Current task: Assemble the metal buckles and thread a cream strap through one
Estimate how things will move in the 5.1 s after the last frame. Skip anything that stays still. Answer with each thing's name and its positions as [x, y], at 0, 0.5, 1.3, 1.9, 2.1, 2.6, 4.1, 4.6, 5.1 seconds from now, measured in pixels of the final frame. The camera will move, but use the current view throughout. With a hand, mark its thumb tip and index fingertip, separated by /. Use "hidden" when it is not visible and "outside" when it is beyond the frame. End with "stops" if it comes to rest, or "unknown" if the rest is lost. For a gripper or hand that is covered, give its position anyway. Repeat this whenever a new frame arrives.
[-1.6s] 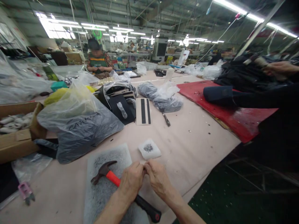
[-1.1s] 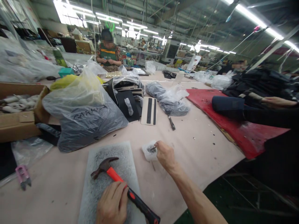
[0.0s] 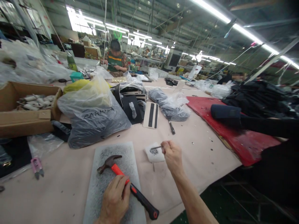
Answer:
dark metal rod tool: [156, 147] [112, 201] outside outside outside outside outside outside outside
left hand: [128, 183]/[130, 179] [108, 208]/[112, 201] outside outside outside outside outside outside outside
right hand: [161, 144]/[160, 150] [122, 187]/[121, 196] outside outside outside outside [114, 222]/[111, 220] [117, 212]/[114, 211] [154, 169]/[155, 171]

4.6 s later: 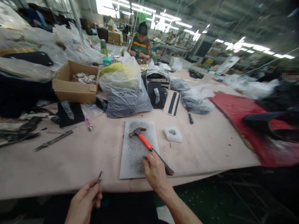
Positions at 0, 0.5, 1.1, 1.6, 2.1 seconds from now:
dark metal rod tool: [100, 177] [98, 178] [92, 184] [95, 183] [95, 183]
thin metal pin: [171, 144] [169, 143] [155, 159] hidden hidden
left hand: [105, 183]/[102, 179] [100, 184]/[100, 183] [92, 188]/[95, 195] [91, 191]/[96, 191] [90, 191]/[96, 191]
right hand: [148, 159]/[145, 158] [173, 144]/[173, 146] [158, 148]/[159, 145] [96, 183]/[96, 186] [96, 184]/[97, 190]

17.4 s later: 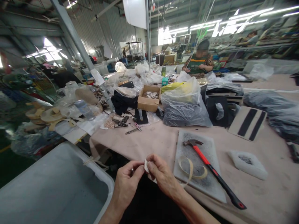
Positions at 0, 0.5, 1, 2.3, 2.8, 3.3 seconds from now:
dark metal rod tool: [136, 169] [138, 175] hidden hidden hidden hidden
cream strap: [187, 182] [184, 183] [182, 182] [180, 182] [180, 182] [177, 186]
left hand: [143, 166]/[145, 165] [143, 170]/[148, 169] [135, 175]/[142, 165] [134, 178]/[142, 168] [134, 178]/[142, 167] [130, 178]/[139, 168]
right hand: [148, 162]/[147, 166] [146, 165]/[146, 169] [146, 168]/[147, 173] [145, 167]/[147, 174] [144, 169]/[146, 173] [140, 172]/[142, 175]

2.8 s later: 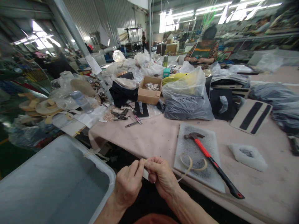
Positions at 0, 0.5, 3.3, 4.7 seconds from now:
cream strap: [183, 175] [181, 180] hidden [176, 168]

